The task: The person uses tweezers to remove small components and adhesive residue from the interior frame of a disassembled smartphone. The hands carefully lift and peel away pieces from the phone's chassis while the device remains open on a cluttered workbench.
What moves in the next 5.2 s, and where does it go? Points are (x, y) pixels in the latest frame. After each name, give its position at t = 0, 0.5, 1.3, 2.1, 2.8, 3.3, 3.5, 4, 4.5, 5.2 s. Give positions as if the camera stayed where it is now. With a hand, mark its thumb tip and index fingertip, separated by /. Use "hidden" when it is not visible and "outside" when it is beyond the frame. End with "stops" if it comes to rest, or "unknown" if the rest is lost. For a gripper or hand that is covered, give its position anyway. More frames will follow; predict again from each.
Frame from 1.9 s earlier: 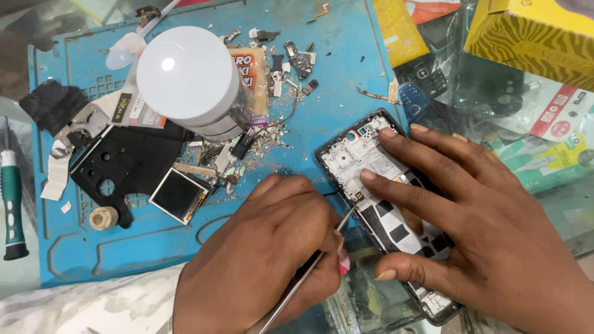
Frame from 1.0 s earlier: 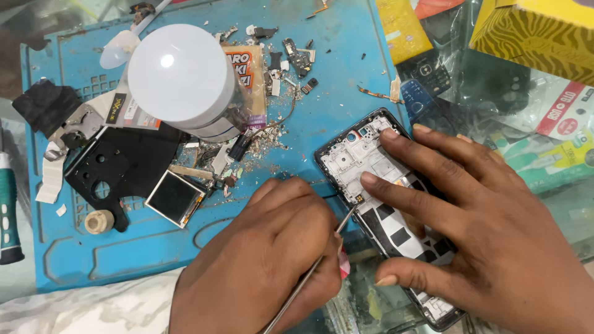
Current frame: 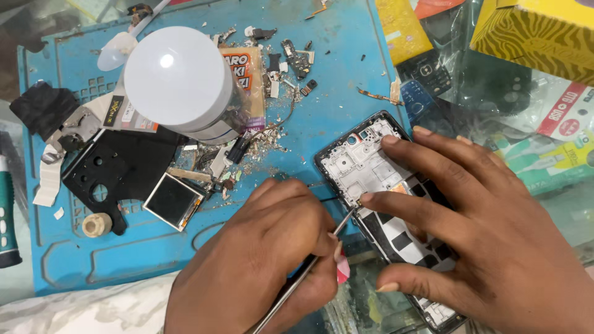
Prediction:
metal tweezers: (302, 274) (299, 273) (301, 273) (307, 277) (306, 275) (301, 276) (306, 277) (307, 277) (285, 267) (356, 305)
left hand: (333, 279)/(316, 265) (335, 274)/(315, 257) (330, 272)/(310, 255) (334, 280)/(314, 264) (335, 269)/(313, 255) (336, 267)/(320, 250) (340, 273)/(320, 257) (334, 274)/(316, 256) (321, 257)/(302, 248) outside/(330, 317)
right hand: (376, 286)/(371, 194) (377, 284)/(376, 192) (380, 287)/(377, 194) (380, 286)/(378, 194) (379, 286)/(371, 195) (378, 283)/(372, 194) (376, 284)/(373, 195) (378, 284)/(371, 194) (378, 284)/(373, 195) (390, 301)/(380, 255)

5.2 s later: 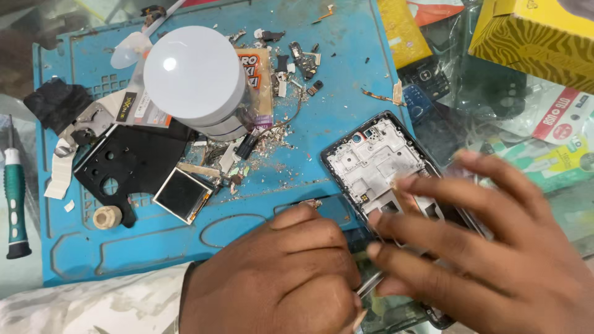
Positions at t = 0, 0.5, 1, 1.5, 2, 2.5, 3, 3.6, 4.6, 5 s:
metal tweezers: (362, 295) (294, 268) (282, 269) (289, 267) (289, 268) (290, 266) (297, 266) (294, 269) (289, 271) (286, 268)
left hand: (360, 327)/(338, 305) (325, 253)/(306, 244) (332, 250)/(310, 239) (331, 244)/(317, 235) (330, 252)/(314, 241) (332, 251)/(314, 241) (335, 249)/(315, 236) (335, 255)/(316, 243) (337, 250)/(315, 236) (330, 247)/(311, 236)
right hand: (392, 295)/(383, 251) (456, 205)/(451, 167) (407, 271)/(390, 183) (405, 273)/(381, 194) (405, 275)/(380, 196) (404, 275)/(381, 196) (404, 277)/(381, 197) (402, 273)/(381, 194) stops

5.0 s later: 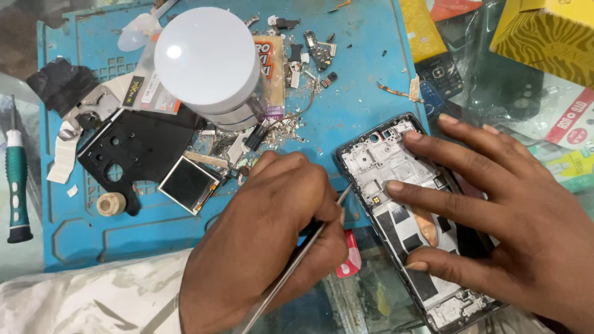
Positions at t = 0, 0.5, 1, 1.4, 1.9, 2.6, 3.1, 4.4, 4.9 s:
smartphone chassis frame: (423, 223) (423, 223) (418, 222) (420, 223) (419, 221) (419, 222) (419, 220) (430, 212) (430, 212)
metal tweezers: (297, 260) (306, 281) (317, 286) (323, 288) (316, 281) (327, 297) (328, 301) (328, 285) (398, 310)
left hand: (341, 241)/(323, 229) (355, 271)/(335, 258) (359, 283)/(329, 272) (358, 287)/(336, 269) (358, 279)/(336, 256) (358, 302)/(334, 282) (362, 301)/(343, 283) (353, 292)/(339, 276) (388, 319)/(412, 307)
right hand: (413, 267)/(392, 189) (412, 263)/(392, 186) (408, 264)/(389, 187) (408, 257)/(391, 185) (407, 256)/(393, 182) (407, 261)/(394, 184) (407, 262)/(392, 184) (545, 222)/(491, 131) (537, 217)/(552, 200)

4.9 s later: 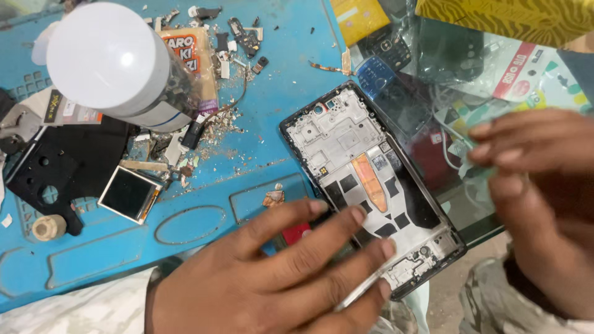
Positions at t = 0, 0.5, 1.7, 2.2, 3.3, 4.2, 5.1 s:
smartphone chassis frame: (371, 187) (371, 195) (400, 174) (398, 166) (404, 171) (402, 173) (428, 199)
metal tweezers: (357, 292) (348, 262) (278, 263) (256, 266) (263, 291) (253, 289) (276, 279)
left hand: (349, 303)/(371, 286) (346, 299)/(353, 262) (322, 269)/(337, 203) (299, 239)/(284, 214) (310, 274)/(300, 248) (293, 264)/(289, 256) (314, 264)/(290, 262)
right hand: (484, 176)/(495, 157) (412, 302)/(417, 227) (367, 307)/(408, 239) (391, 289)/(364, 185) (369, 278)/(374, 177) (408, 305)/(381, 151) (417, 272)/(417, 149)

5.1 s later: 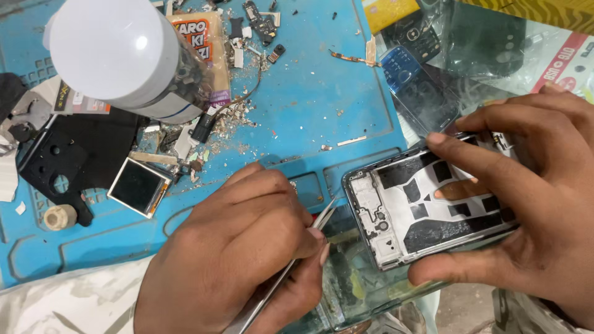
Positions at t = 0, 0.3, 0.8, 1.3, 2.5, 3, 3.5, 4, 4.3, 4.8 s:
smartphone chassis frame: (445, 197) (445, 197) (440, 192) (389, 260) stops
metal tweezers: (281, 272) (282, 265) (282, 263) (280, 265) (293, 262) (291, 262) (292, 260) (302, 262) (303, 269) (297, 259)
left hand: (321, 259)/(296, 255) (328, 261)/(307, 241) (325, 242)/(303, 240) (328, 245)/(312, 223) (346, 235)/(327, 223) (345, 229)/(329, 215) (347, 229)/(334, 213) (341, 235)/(320, 235) (338, 231)/(327, 210) (343, 231)/(325, 215)
right hand: (429, 271)/(437, 143) (427, 269)/(436, 141) (410, 256)/(448, 143) (386, 285)/(387, 205) (399, 229)/(390, 191) (399, 228)/(391, 192) (400, 225)/(390, 191) (399, 224)/(388, 188) (399, 224)/(390, 193) (404, 235)/(390, 197)

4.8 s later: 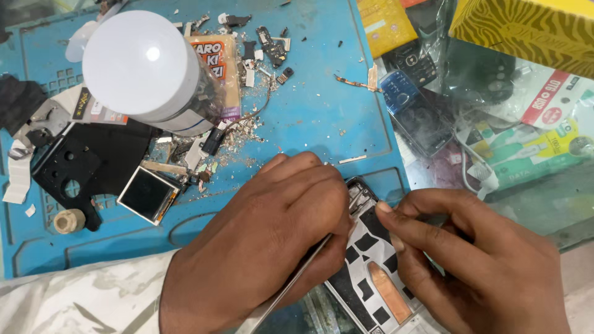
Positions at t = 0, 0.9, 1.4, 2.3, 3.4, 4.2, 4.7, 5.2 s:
smartphone chassis frame: (384, 276) (384, 276) (383, 276) (386, 278) (519, 230) (405, 199) (391, 206) (388, 206)
metal tweezers: (300, 269) (300, 267) (293, 266) (305, 263) (344, 269) (296, 240) (275, 218) (270, 225)
left hand: (344, 243)/(328, 228) (346, 240)/(327, 230) (337, 237)/(313, 229) (349, 232)/(338, 221) (389, 309)/(385, 292) (376, 248)/(362, 163) (337, 168)/(328, 107) (324, 155)/(321, 104)
right hand: (401, 248)/(389, 211) (399, 241)/(386, 205) (397, 242)/(384, 206) (394, 243)/(386, 207) (492, 311)/(499, 287) (445, 276)/(444, 248) (432, 274)/(461, 186) (411, 282)/(423, 169)

